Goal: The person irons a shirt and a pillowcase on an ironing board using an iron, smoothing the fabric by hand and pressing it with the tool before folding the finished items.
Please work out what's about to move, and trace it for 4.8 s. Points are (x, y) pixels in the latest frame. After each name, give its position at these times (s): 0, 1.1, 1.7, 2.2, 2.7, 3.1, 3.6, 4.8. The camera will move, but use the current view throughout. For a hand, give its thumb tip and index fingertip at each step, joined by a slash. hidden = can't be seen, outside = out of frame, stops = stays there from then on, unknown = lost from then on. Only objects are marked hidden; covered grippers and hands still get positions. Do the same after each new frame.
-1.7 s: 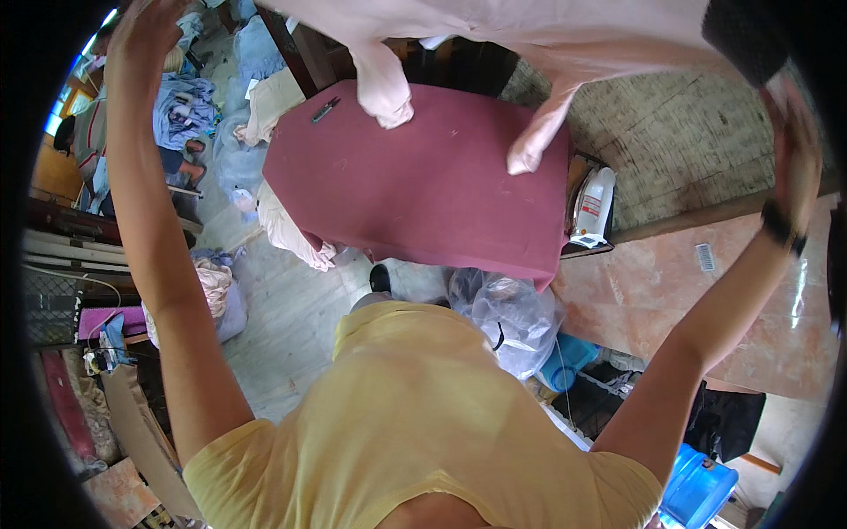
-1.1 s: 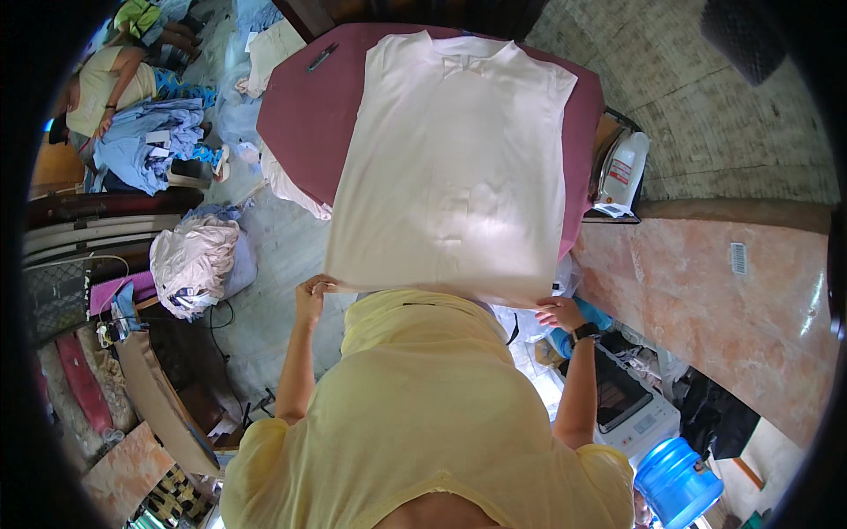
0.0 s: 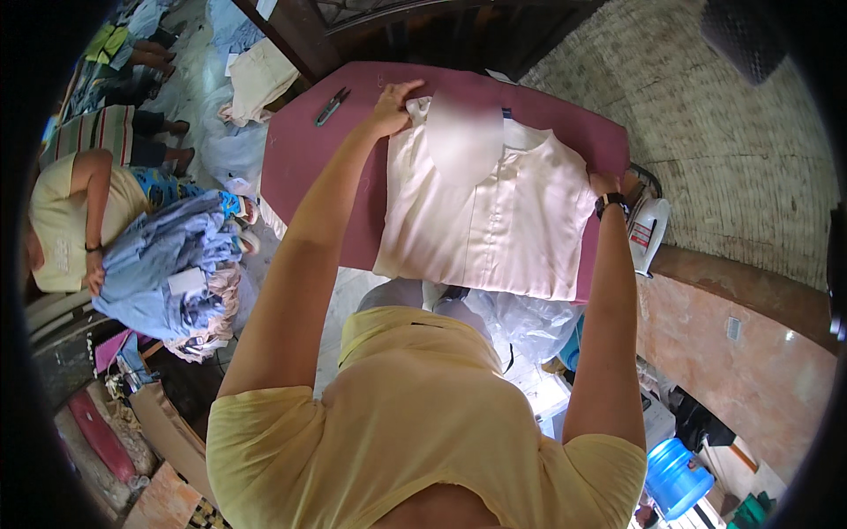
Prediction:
pale pink long-sleeved shirt: (487, 205) (467, 215) (478, 207) (483, 211) (495, 211) (488, 210) (473, 208) (451, 211)
left hand: (408, 111)/(417, 89) (388, 114)/(386, 101) (441, 97)/(433, 92) (481, 110)/(481, 94) (535, 131)/(544, 126) (531, 142)/(541, 124) (426, 115)/(422, 108) (360, 151)/(353, 141)
right hand: (591, 167)/(600, 167) (514, 105)/(529, 93) (556, 140)/(561, 139) (579, 146)/(580, 156) (617, 173)/(625, 171) (599, 193)/(603, 184) (525, 133)/(533, 127) (465, 120)/(473, 110)

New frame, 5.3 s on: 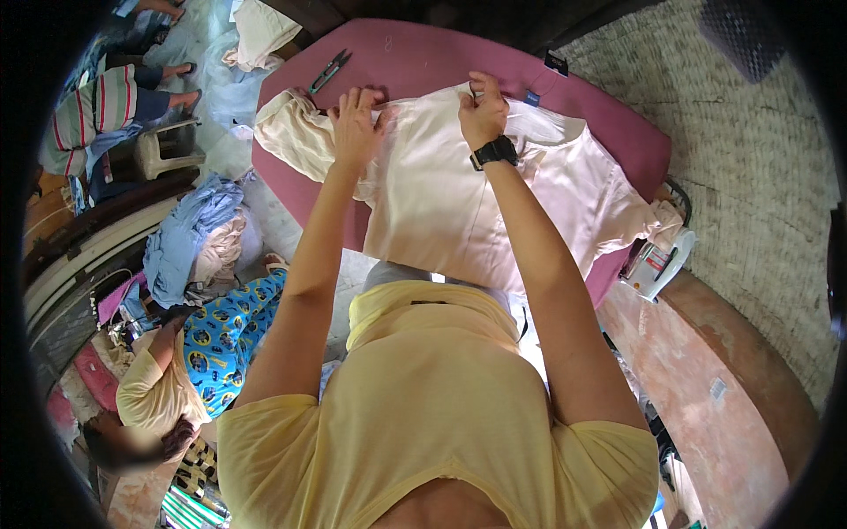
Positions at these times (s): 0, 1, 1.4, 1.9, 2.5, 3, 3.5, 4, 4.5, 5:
pale pink long-sleeved shirt: (457, 196) (508, 206) (521, 207) (521, 207) (519, 204) (506, 202) stops
left hand: (379, 109)/(371, 103) (543, 122)/(553, 107) (574, 129)/(582, 122) (575, 123)/(575, 113) (550, 114)/(551, 108) (528, 144)/(523, 135) (521, 137)/(514, 134) (517, 156)/(543, 146) (536, 144)/(567, 127) (535, 145)/(536, 134)
right hand: (465, 94)/(474, 75) (607, 156)/(617, 151) (605, 152)/(611, 155) (590, 143)/(595, 145) (679, 239)/(695, 253) (564, 116)/(573, 111) (570, 115)/(577, 118) (570, 114)/(580, 117) (575, 117)/(585, 117) (673, 225)/(684, 242)

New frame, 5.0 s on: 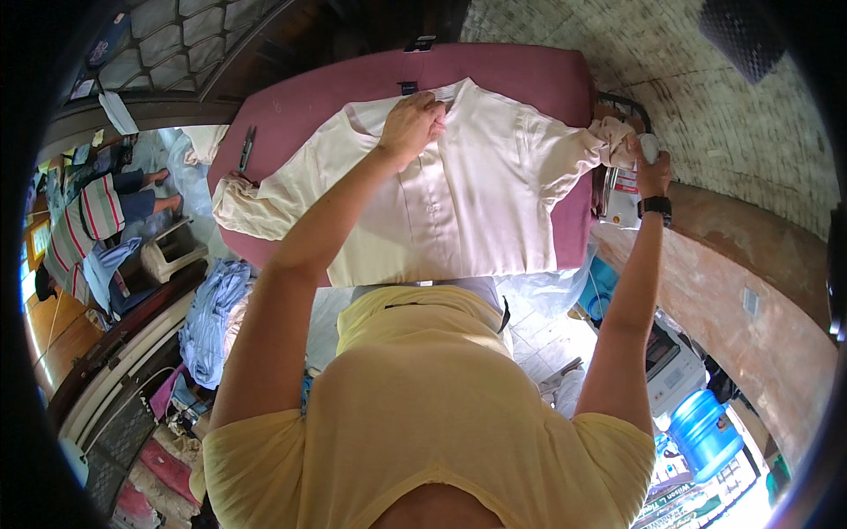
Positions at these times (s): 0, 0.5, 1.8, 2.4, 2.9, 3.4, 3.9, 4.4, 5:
pale pink long-sleeved shirt: (434, 196) (438, 195) (435, 197) (430, 199) (430, 198) (419, 201) stops
white electric iron: (627, 181) (506, 129) (466, 113) (459, 132) (450, 129) (409, 154) (394, 147) (387, 145) (386, 147)
left hand: (442, 127)/(436, 117) (432, 131)/(436, 127) (423, 133)/(421, 129) (391, 131)/(394, 121) (398, 138)/(397, 125) (364, 124)/(359, 110) (359, 113)/(346, 105) (349, 111)/(340, 110) (349, 115)/(343, 110)
right hand: (631, 138)/(656, 151) (485, 102)/(529, 69) (445, 83)/(485, 64) (454, 133)/(453, 97) (446, 131)/(446, 95) (410, 164)/(404, 127) (395, 150)/(397, 118) (386, 146)/(393, 115) (388, 147)/(392, 116)

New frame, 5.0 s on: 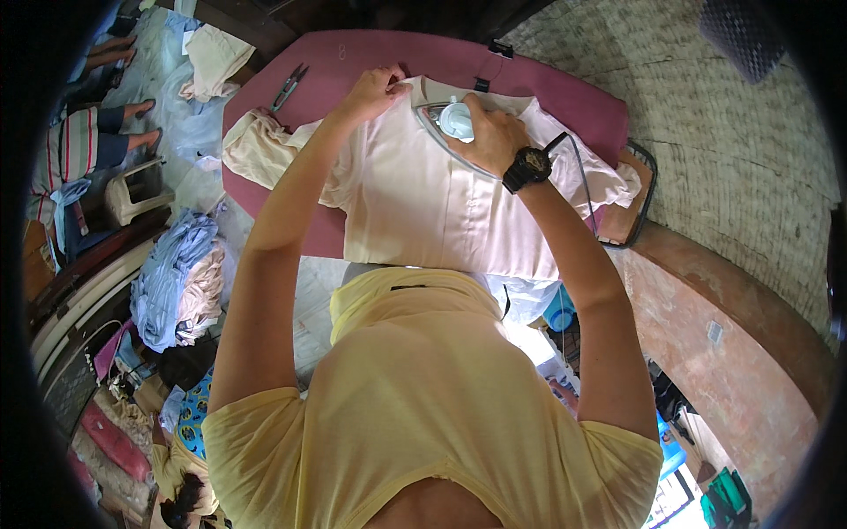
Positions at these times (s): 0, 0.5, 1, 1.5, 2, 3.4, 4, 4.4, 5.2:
pale pink long-sleeved shirt: (453, 193) (455, 188) (453, 188) (452, 191) (454, 193) (476, 187) (472, 189) (470, 190) (463, 191)
white electric iron: (462, 135) (465, 129) (445, 115) (418, 106) (425, 116) (556, 183) (554, 178) (559, 177) (551, 116)
left hand: (407, 88)/(400, 81) (404, 80)/(412, 75) (377, 98)/(364, 98) (357, 103)/(342, 105) (356, 102)/(339, 106) (484, 91)/(497, 81) (522, 95)/(518, 84) (527, 100)/(526, 90) (421, 78)/(404, 76)
right hand: (455, 134)/(467, 106) (450, 130)/(467, 102) (428, 105)/(453, 85) (397, 97)/(425, 76) (407, 116)/(423, 80) (544, 164)/(577, 156) (543, 156)/(579, 154) (546, 156)/(578, 146) (536, 111)/(550, 83)

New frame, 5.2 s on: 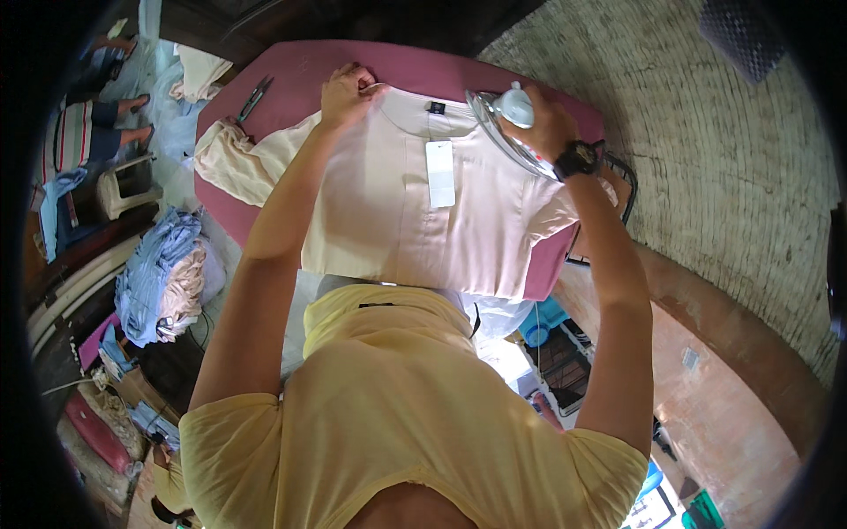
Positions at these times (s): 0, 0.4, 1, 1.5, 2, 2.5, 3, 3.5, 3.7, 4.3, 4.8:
white electric iron: (516, 128) (504, 121) (497, 118) (462, 105) (437, 96) (409, 87) (421, 78) (505, 200) (498, 195) (498, 209) (342, 204)
left hand: (386, 89)/(369, 87) (378, 92)/(373, 86) (377, 86)/(378, 80) (373, 88)/(367, 79) (376, 86)/(364, 86) (372, 84)/(365, 85) (357, 75)/(355, 75) (455, 80)/(451, 69) (495, 109)/(498, 99) (433, 74)/(437, 64) (314, 123)/(307, 116)
right hand: (500, 122)/(517, 93) (500, 126)/(511, 93) (496, 121)/(505, 90) (470, 111)/(469, 72) (451, 102)/(446, 61) (427, 91)/(422, 56) (428, 75)/(436, 40) (503, 166)/(543, 161) (493, 165)/(533, 165) (486, 177)/(526, 174) (347, 177)/(382, 155)

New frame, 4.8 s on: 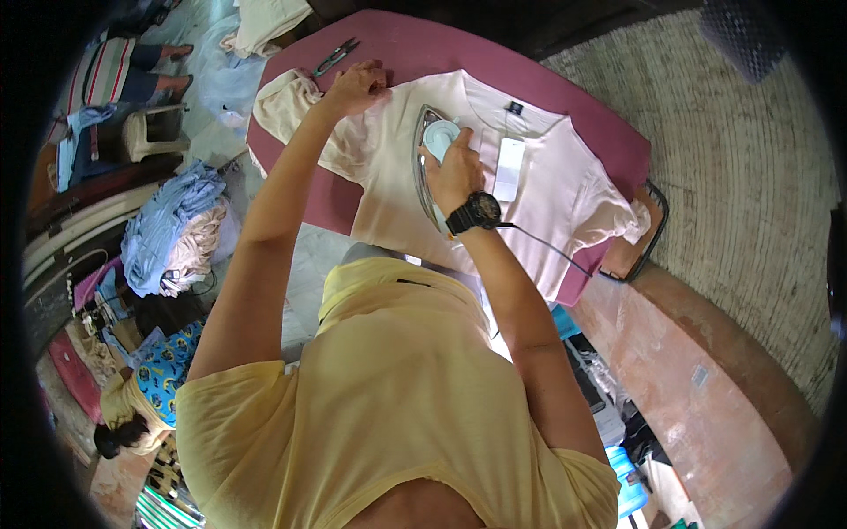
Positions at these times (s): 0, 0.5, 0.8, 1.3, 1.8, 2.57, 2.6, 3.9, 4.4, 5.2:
pale pink long-sleeved shirt: (476, 192) (477, 192) (480, 193) (498, 199) (389, 170) (415, 173) (419, 171) (416, 147) (438, 151) (421, 146)
white electric iron: (443, 169) (404, 148) (419, 153) (645, 288) (641, 248) (658, 257) stops
left hand: (386, 96)/(378, 87) (390, 92)/(380, 89) (387, 89)/(377, 87) (368, 83)/(359, 82) (214, 90)/(198, 89) (416, 94)/(428, 84) (425, 90)/(436, 81) (559, 124)/(556, 117) (552, 130)/(564, 128) (523, 135)/(530, 126)
right hand: (423, 152)/(461, 138) (400, 122)/(446, 108) (414, 128)/(458, 112) (655, 250)/(673, 265) (644, 215)/(662, 226) (587, 229)/(584, 220) (598, 219)/(594, 214) (587, 201)/(608, 205) (540, 161)/(559, 148) (532, 159)/(551, 139)

